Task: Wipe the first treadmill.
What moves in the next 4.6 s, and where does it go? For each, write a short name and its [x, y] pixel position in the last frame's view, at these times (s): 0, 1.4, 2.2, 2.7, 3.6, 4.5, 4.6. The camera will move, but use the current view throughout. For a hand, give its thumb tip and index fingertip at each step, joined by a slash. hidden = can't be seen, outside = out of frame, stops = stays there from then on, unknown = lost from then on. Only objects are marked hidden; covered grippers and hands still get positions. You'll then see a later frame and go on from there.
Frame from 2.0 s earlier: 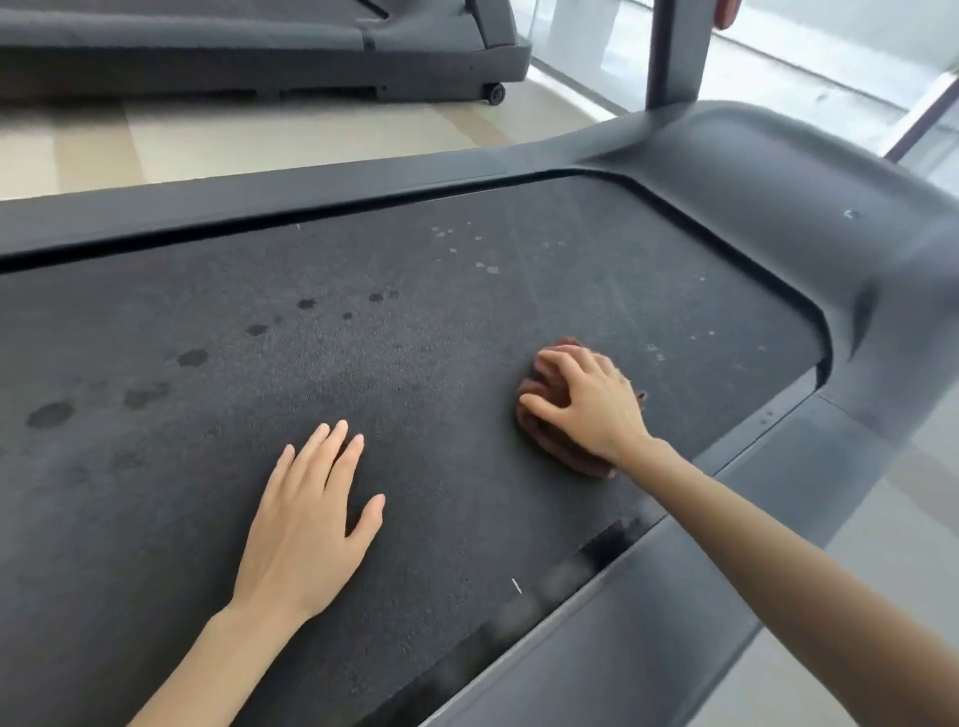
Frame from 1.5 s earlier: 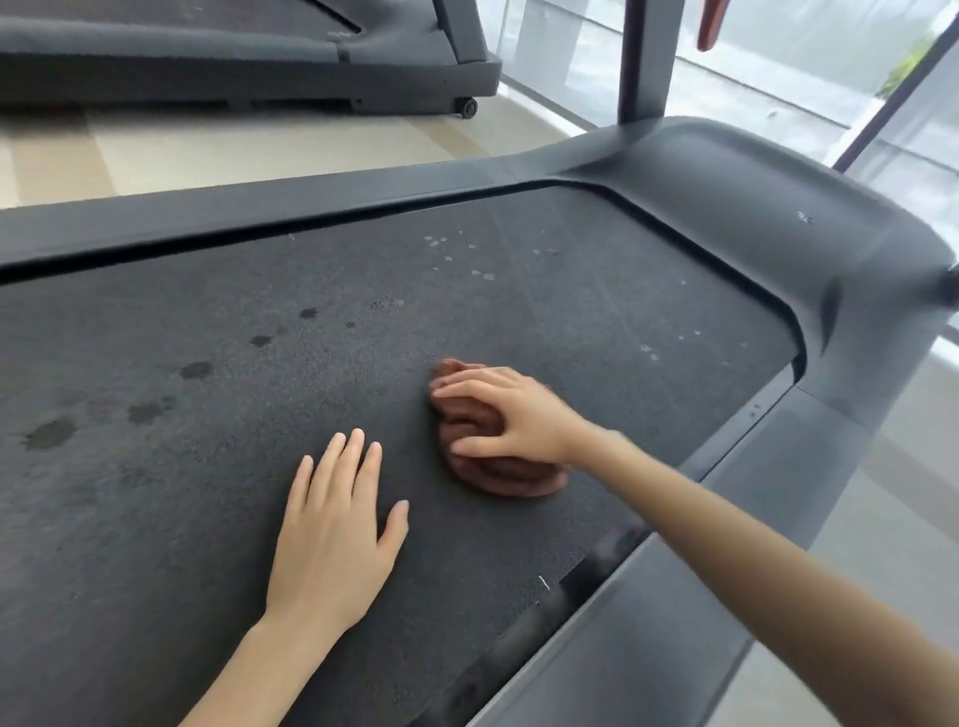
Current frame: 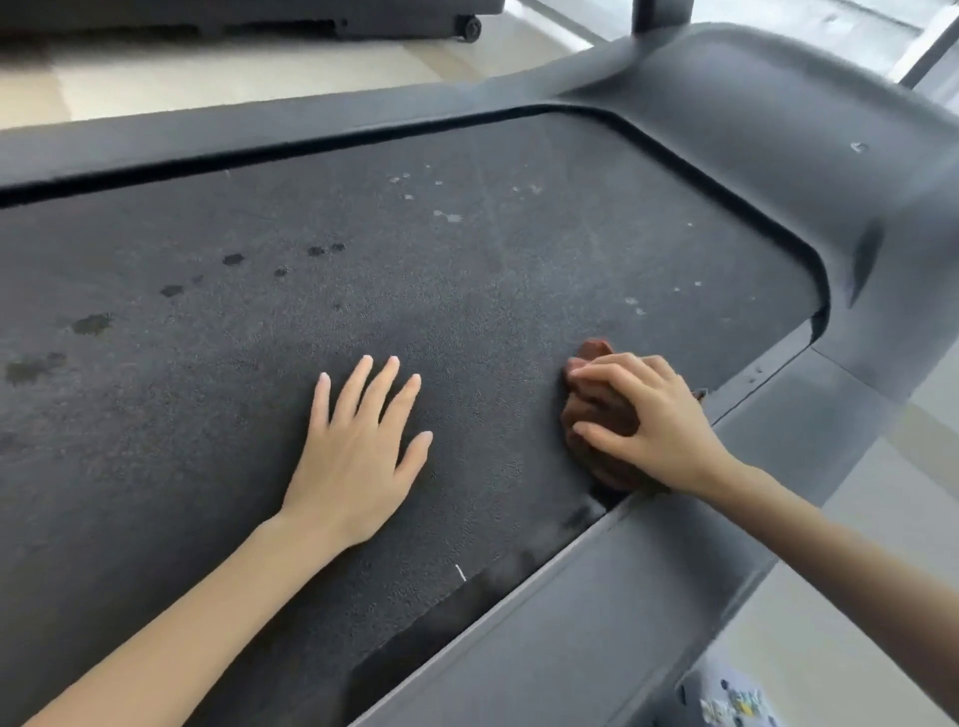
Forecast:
brown cleaning cloth: [619, 417] [762, 324] [701, 291] [681, 281] [759, 311] [498, 338] [448, 357]
left hand: [428, 427]/[410, 373] [595, 367]/[564, 333] [590, 374]/[566, 334] [595, 367]/[563, 338] [594, 366]/[563, 337] [386, 409]/[352, 357] [355, 434]/[318, 385]
right hand: [574, 424]/[575, 378] [730, 328]/[717, 293] [664, 261]/[670, 248] [643, 265]/[648, 244] [723, 321]/[714, 297] [449, 358]/[435, 307] [398, 391]/[377, 333]

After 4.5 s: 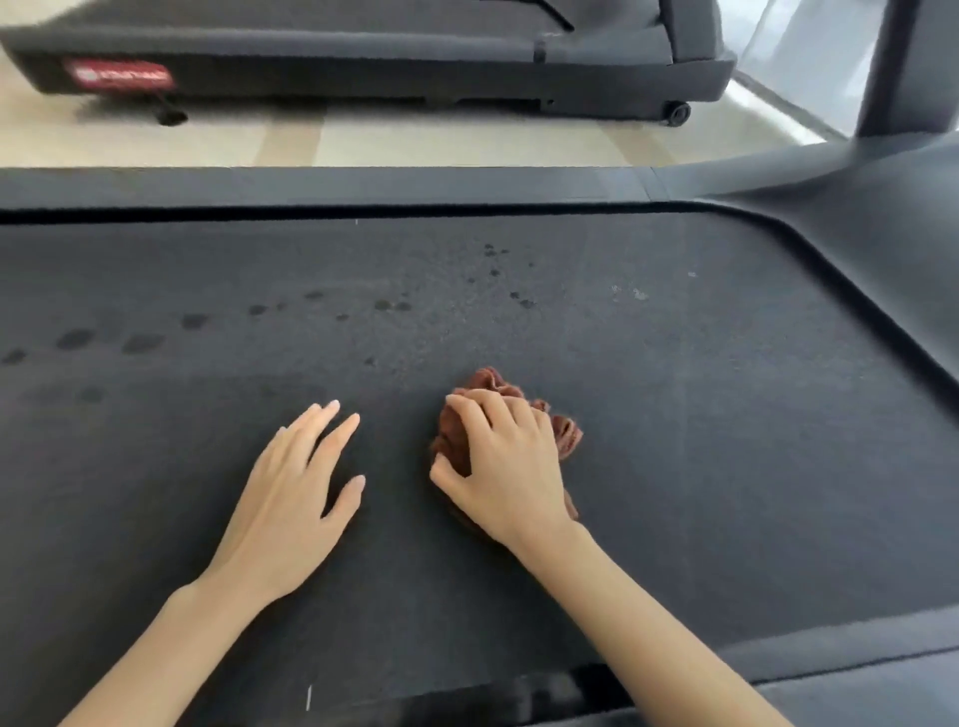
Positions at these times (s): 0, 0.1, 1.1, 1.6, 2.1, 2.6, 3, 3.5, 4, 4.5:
brown cleaning cloth: [498, 450] [434, 450] outside outside hidden hidden hidden hidden hidden hidden
left hand: [357, 478]/[353, 416] [317, 491]/[312, 431] outside outside unknown
right hand: [431, 453]/[447, 394] [365, 467]/[379, 402] outside outside unknown

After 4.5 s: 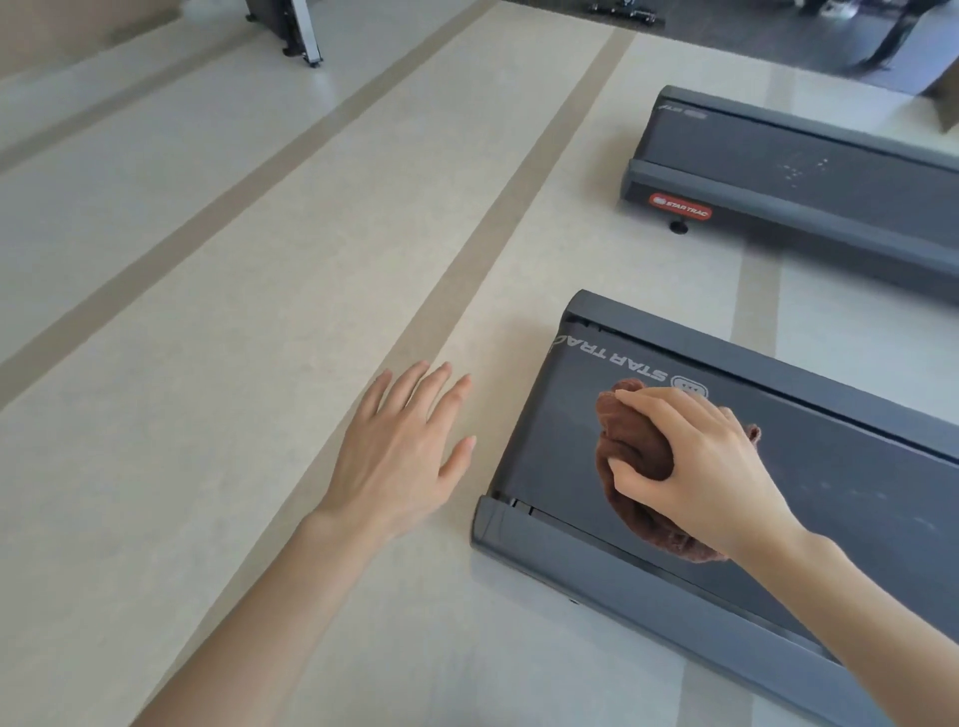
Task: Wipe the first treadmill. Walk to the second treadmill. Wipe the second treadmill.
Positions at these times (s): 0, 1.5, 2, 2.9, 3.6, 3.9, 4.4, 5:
brown cleaning cloth: [661, 471] [494, 188] [445, 102] [538, 67] [620, 109] [625, 188] [566, 364] [580, 416]
left hand: [461, 438]/[456, 383] [389, 113]/[439, 93] [407, 42]/[455, 35] [570, 20]/[611, 26] [667, 75]/[693, 93] [670, 162]/[688, 183] [599, 336]/[610, 354] [595, 357]/[607, 376]
right hand: [613, 463]/[614, 406] [480, 153]/[528, 138] [452, 87]/[492, 67] [553, 52]/[593, 61] [641, 105]/[668, 117] [645, 182]/[664, 204] [581, 364]/[587, 380] [601, 412]/[602, 427]

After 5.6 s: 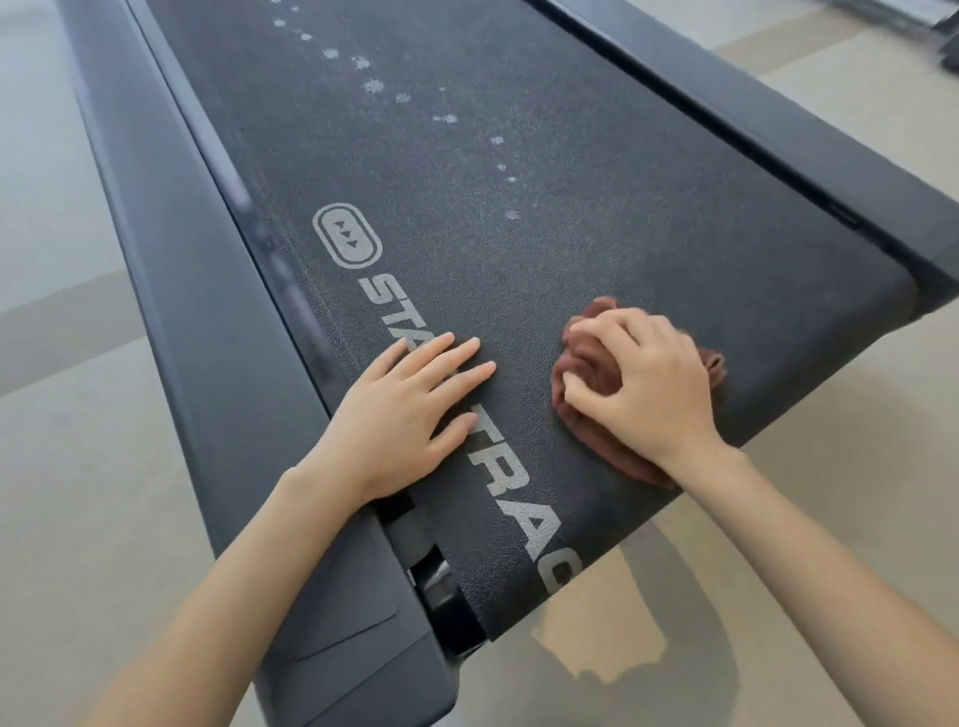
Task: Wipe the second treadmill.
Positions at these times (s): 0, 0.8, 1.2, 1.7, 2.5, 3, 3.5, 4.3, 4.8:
brown cleaning cloth: [626, 390] [550, 452] [549, 417] [480, 355] [514, 355] [493, 387] [483, 399] [530, 235] [445, 306]
left hand: [474, 410]/[490, 355] [440, 393]/[436, 333] [438, 396]/[438, 337] [390, 411]/[376, 345] [381, 418]/[380, 350] [370, 324]/[400, 273] [373, 329]/[399, 277] [365, 326]/[390, 270] [325, 224]/[349, 186]
right hand: [568, 367]/[576, 331] [485, 427]/[500, 381] [487, 403]/[519, 360] [411, 341]/[431, 309] [448, 343]/[462, 305] [436, 364]/[471, 330] [440, 357]/[474, 331] [488, 200]/[517, 188] [395, 303]/[418, 271]

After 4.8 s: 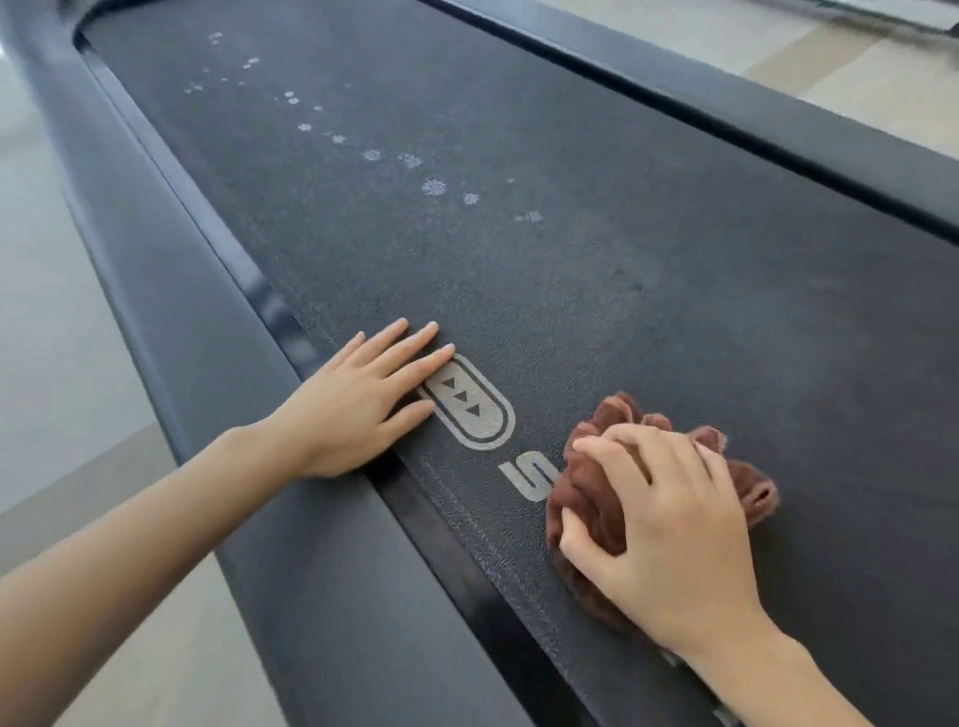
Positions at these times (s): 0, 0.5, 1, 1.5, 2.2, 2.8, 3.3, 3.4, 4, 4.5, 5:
brown cleaning cloth: [644, 507] [628, 319] [604, 255] [593, 530] [559, 366] [578, 376] [603, 468] [618, 502] [491, 342] [532, 484] [524, 473]
left hand: [440, 396]/[452, 334] [468, 350]/[494, 303] [470, 349]/[492, 305] [469, 353]/[480, 298] [458, 391]/[469, 328] [462, 390]/[473, 329] [437, 380]/[467, 335] [432, 373]/[469, 333] [354, 325]/[385, 279] [355, 337]/[387, 282] [367, 335]/[391, 282]
right hand: [569, 507]/[582, 451] [570, 289]/[595, 264] [554, 223]/[576, 208] [526, 539]/[526, 470] [501, 344]/[520, 311] [512, 356]/[528, 323] [535, 459]/[545, 403] [548, 498]/[555, 432] [436, 322]/[460, 293] [480, 451]/[516, 413] [483, 408]/[515, 387]

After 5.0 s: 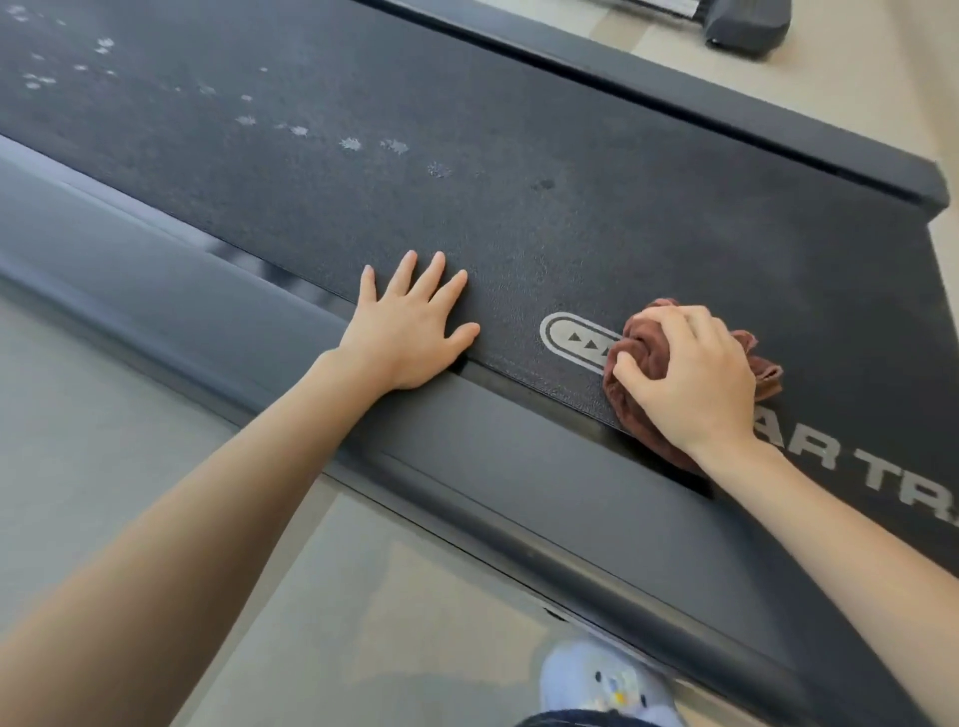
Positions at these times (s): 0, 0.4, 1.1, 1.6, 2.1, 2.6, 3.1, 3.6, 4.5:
brown cleaning cloth: [679, 387] [601, 258] [518, 279] [512, 198] [593, 330] [484, 167] [413, 236] [428, 246] [370, 234]
left hand: [472, 321]/[463, 267] [474, 321]/[463, 262] [443, 276]/[423, 225] [434, 278]/[422, 233] [423, 282]/[415, 240] [322, 218]/[334, 189] [278, 207]/[291, 165] [207, 194]/[238, 160] [198, 215]/[224, 172]
right hand: [620, 350]/[635, 325] [553, 233]/[567, 205] [483, 296]/[467, 260] [466, 175]/[484, 151] [547, 339]/[536, 300] [436, 147]/[454, 129] [381, 252]/[370, 222] [376, 224]/[408, 207] [327, 218]/[351, 206]

